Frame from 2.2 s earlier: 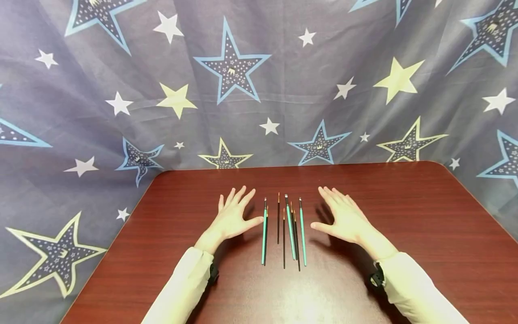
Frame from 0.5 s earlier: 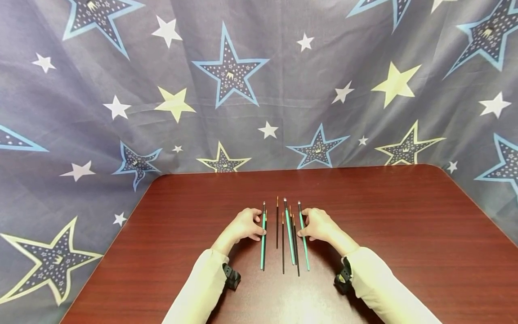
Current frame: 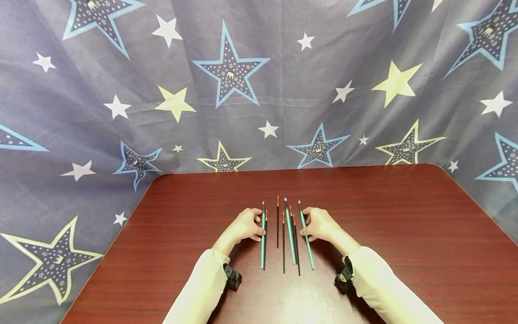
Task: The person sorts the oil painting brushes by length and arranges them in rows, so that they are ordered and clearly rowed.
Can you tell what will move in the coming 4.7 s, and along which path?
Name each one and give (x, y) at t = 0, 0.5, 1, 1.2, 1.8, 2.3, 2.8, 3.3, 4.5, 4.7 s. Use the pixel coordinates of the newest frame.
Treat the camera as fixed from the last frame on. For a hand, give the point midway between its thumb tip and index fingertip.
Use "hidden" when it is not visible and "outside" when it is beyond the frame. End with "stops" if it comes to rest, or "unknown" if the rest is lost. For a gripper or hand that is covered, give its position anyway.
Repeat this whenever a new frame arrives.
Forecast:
teal paintbrush: (306, 235) (307, 232) (314, 222) (319, 219) (329, 207) (332, 202) stops
right hand: (296, 222) (297, 218) (304, 209) (309, 206) (319, 196) (323, 191) (320, 192) (320, 192) (306, 202) (298, 210)

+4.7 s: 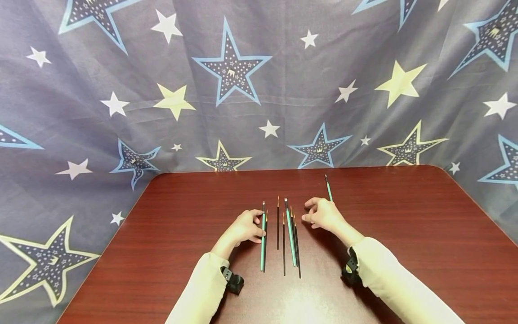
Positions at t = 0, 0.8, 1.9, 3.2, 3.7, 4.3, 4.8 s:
black paintbrush: (297, 247) (298, 247) (302, 248) (319, 253) (337, 261) (348, 266) (350, 267)
right hand: (299, 211) (288, 227) (291, 230) (308, 232) (326, 238) (336, 243) (336, 246)

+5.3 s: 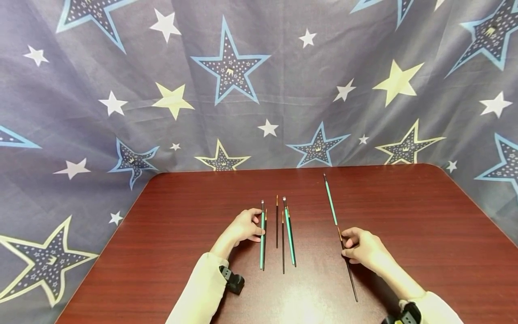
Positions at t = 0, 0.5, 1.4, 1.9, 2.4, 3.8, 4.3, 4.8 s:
black paintbrush: (292, 237) (292, 237) (292, 237) (290, 237) (296, 239) (316, 246) (336, 249) (351, 257)
right hand: (335, 243) (320, 233) (287, 222) (285, 221) (287, 224) (305, 229) (324, 231) (338, 239)

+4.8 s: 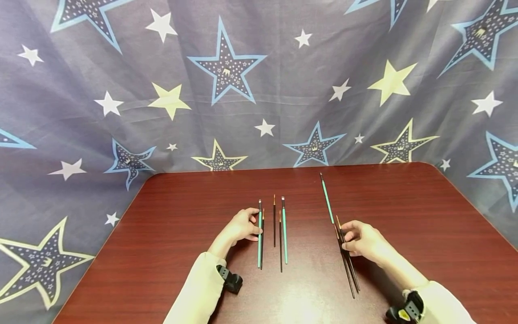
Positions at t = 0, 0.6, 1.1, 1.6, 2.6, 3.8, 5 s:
black paintbrush: (347, 254) (353, 258) (354, 260) (356, 263) (348, 257) stops
teal paintbrush: (285, 230) (285, 230) (285, 230) (285, 230) (285, 230) (287, 231) (299, 220)
right hand: (335, 237) (340, 243) (340, 245) (340, 247) (328, 234) (279, 223) (293, 212)

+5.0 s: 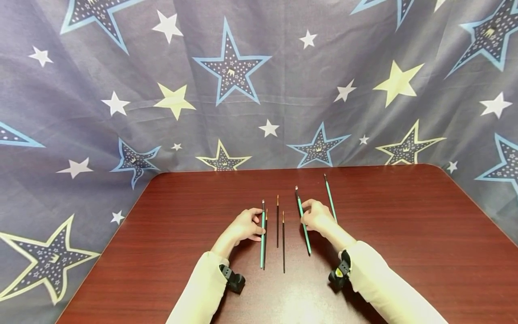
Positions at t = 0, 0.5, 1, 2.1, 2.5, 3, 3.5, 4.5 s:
teal paintbrush: (303, 221) (320, 208) (333, 201) (338, 198) stops
right hand: (296, 213) (314, 202) (328, 198) (332, 194) (332, 194) (332, 193) (326, 194) (286, 218)

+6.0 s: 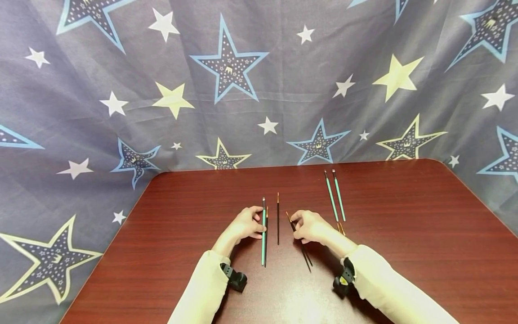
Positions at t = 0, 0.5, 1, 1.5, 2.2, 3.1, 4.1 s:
black paintbrush: (299, 241) (309, 243) (323, 251) (343, 252) (360, 256) stops
right hand: (287, 227) (297, 228) (310, 235) (330, 235) (347, 241) (347, 245) (341, 241)

